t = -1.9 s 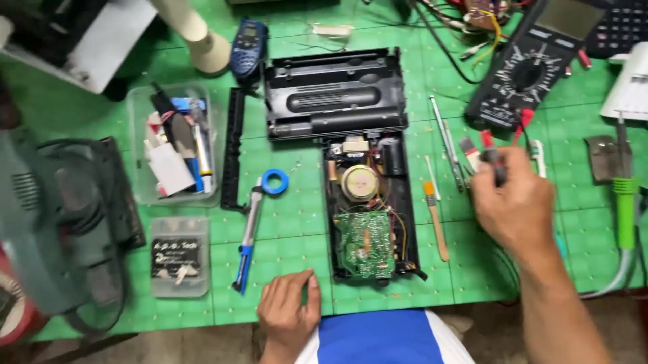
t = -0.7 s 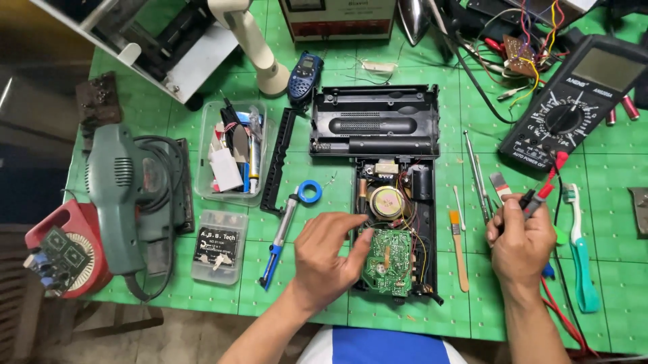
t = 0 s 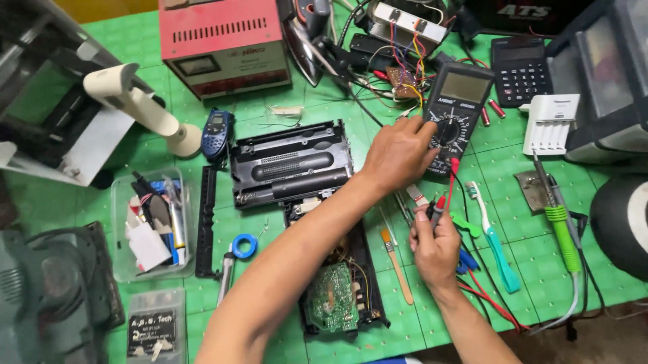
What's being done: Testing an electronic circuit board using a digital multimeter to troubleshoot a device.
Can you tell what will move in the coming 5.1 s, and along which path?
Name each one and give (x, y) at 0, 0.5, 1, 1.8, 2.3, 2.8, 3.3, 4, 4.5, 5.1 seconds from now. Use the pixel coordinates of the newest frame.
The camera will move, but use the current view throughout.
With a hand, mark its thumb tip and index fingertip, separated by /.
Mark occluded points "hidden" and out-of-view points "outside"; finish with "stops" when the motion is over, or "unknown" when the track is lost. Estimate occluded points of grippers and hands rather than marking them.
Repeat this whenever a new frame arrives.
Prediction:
red and grey multimeter probe: (436, 214) (431, 217) (429, 217) (430, 219) (442, 215) (430, 234) (424, 252) (413, 276) (411, 281) (420, 315)
black multimeter probe: (429, 211) (424, 213) (423, 212) (423, 213) (429, 221) (420, 228) (411, 252) (387, 274) (372, 284) (349, 285)
left hand: (434, 150)/(429, 133) (450, 147)/(440, 126) (450, 142)/(441, 127) (442, 138)/(443, 132) (404, 111)/(401, 96) (260, 320)/(258, 311) (286, 350)/(283, 341) (393, 276)/(392, 250) (381, 287)/(387, 260) (341, 262)/(343, 243)
right hand: (420, 214)/(413, 213) (416, 215)/(408, 216) (414, 217)/(406, 216) (416, 219)/(408, 217) (428, 218)/(420, 210) (415, 238)/(408, 228) (411, 263)/(409, 258) (406, 290)/(400, 286) (414, 284)/(403, 262) (393, 317)/(393, 304)

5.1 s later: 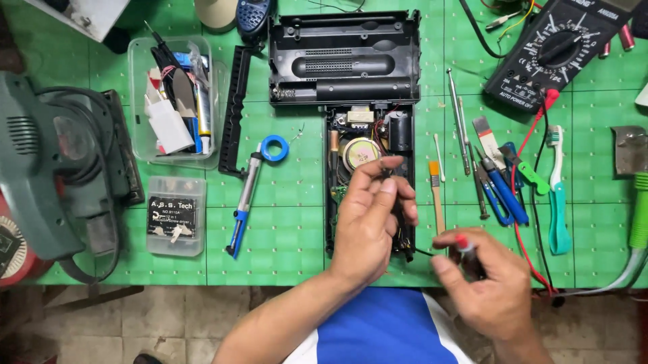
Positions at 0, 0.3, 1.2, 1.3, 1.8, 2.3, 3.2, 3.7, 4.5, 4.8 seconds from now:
red and grey multimeter probe: (470, 257) (446, 252) (459, 228) (444, 224) (438, 228) (452, 230) (585, 250) (607, 242) (607, 267) (540, 241)
black multimeter probe: (397, 210) (396, 216) (403, 225) (400, 223) (399, 234) (391, 242) (323, 275) (310, 281) (356, 296) (356, 295)
left hand: (394, 184)/(399, 163) (385, 179)/(387, 163) (408, 234)/(412, 196) (405, 236)/(410, 196) (403, 243)/(412, 207) (395, 247)/(400, 202) (325, 268)/(328, 269) (337, 279)/(303, 267) (378, 304)/(357, 275) (378, 304)/(356, 272)
right hand: (437, 253)/(440, 239) (421, 247)/(426, 242) (458, 235)/(445, 216) (443, 229)/(433, 209) (438, 230)/(431, 213) (449, 234)/(442, 208) (592, 259)/(565, 224) (561, 223)/(594, 236) (594, 273)/(595, 257) (533, 237)/(529, 221)

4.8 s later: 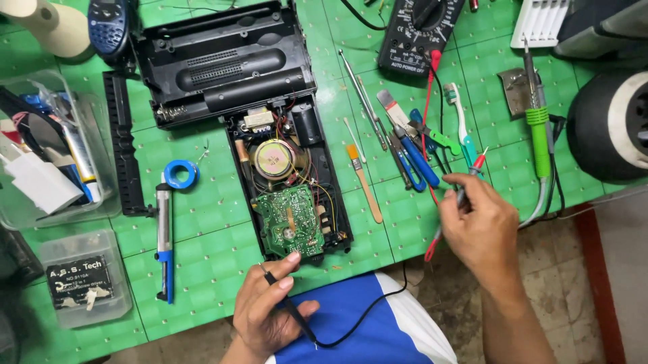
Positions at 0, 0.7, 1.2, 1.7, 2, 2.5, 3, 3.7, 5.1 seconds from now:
red and grey multimeter probe: (460, 196) (464, 175) (474, 170) (462, 162) (468, 162) (468, 161) (458, 174) (465, 196) (403, 229)
black multimeter probe: (290, 306) (283, 302) (282, 305) (281, 302) (282, 301) (282, 300) (282, 301) (262, 305) (234, 280)
small lime green cutter: (440, 140) (440, 140) (440, 140) (440, 140) (450, 138) (452, 130) (446, 142) stops
left hand: (315, 308)/(285, 282) (311, 303)/(280, 277) (309, 303)/(278, 277) (308, 301)/(278, 275) (310, 301)/(279, 275) (308, 301)/(279, 272) (308, 300)/(279, 273) (285, 309)/(260, 271) (243, 278)/(258, 261)
right hand: (453, 194)/(447, 180) (435, 180)/(445, 174) (455, 169)/(464, 171) (437, 168)/(444, 159) (441, 163)/(453, 150) (445, 158)/(454, 148) (439, 170)/(441, 165) (469, 211)/(437, 189) (371, 231)/(370, 209)

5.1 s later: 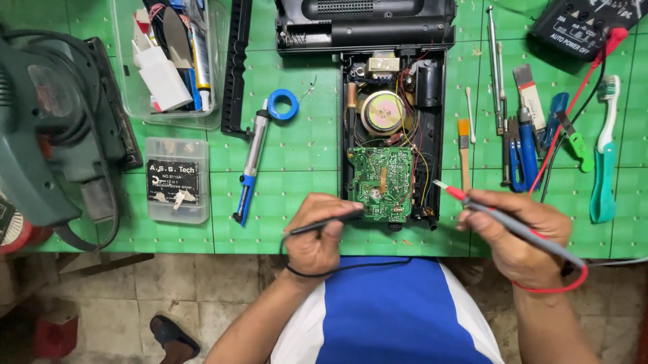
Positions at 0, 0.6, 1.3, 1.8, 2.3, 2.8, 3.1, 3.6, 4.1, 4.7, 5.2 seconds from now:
red and grey multimeter probe: (511, 224) (487, 234) (493, 220) (488, 210) (489, 200) (486, 140) (484, 122) (475, 106) (459, 95) (446, 78) (442, 91)
black multimeter probe: (326, 222) (346, 226) (353, 226) stops
left hand: (339, 223)/(350, 211) (366, 226)/(373, 212) (371, 224)/(376, 213) stops
right hand: (470, 216)/(475, 193) (454, 221)/(460, 213) (462, 205)/(468, 201) (457, 195)/(462, 191) (458, 183)/(463, 178) (453, 121)/(458, 112) (447, 103)/(453, 92) (446, 88)/(444, 72) (433, 79)/(428, 68) (425, 72)/(418, 66) (420, 80)/(412, 67)

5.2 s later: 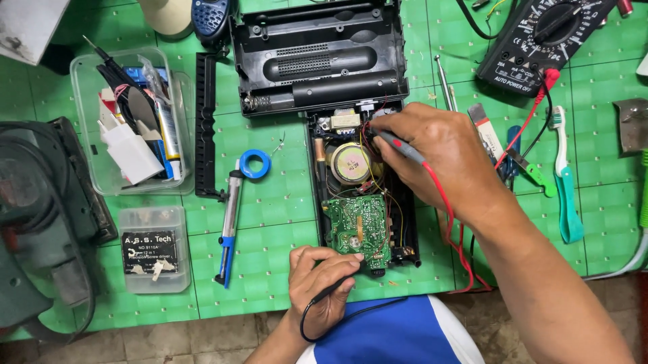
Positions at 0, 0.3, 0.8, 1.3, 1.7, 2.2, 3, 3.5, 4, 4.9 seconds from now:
red and grey multimeter probe: (400, 147) (407, 140) (393, 145) (375, 139) (378, 137) (367, 138) (356, 137) (348, 146) (337, 142) (337, 143)
right hand: (378, 138)/(369, 127) (381, 136)/(373, 125) (373, 137)/(368, 131) (364, 133)/(381, 140) (365, 134)/(371, 130) (368, 135)/(386, 141) (377, 144)/(376, 141) (372, 145)/(369, 141) (364, 137)/(360, 142) (363, 138)/(365, 146)

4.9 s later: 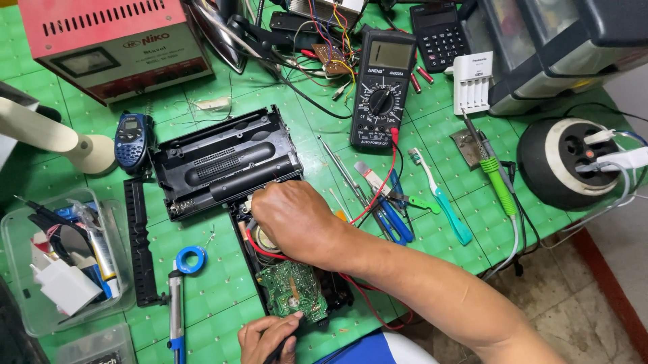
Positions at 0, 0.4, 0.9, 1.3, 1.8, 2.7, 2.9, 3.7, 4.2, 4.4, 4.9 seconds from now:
red and grey multimeter probe: (252, 223) (250, 222) (253, 216) (255, 215) (252, 218) (265, 211) (265, 210) (272, 204) (259, 207) stops
right hand: (273, 214)/(277, 220) (274, 215)/(276, 220) (273, 211)/(279, 216) (275, 209)/(281, 216) (277, 215)/(280, 218) (282, 212)/(287, 211) (286, 209)/(289, 212) (276, 204)/(287, 203) (284, 207)/(295, 212) (281, 206)/(295, 205) (282, 207)/(295, 205)

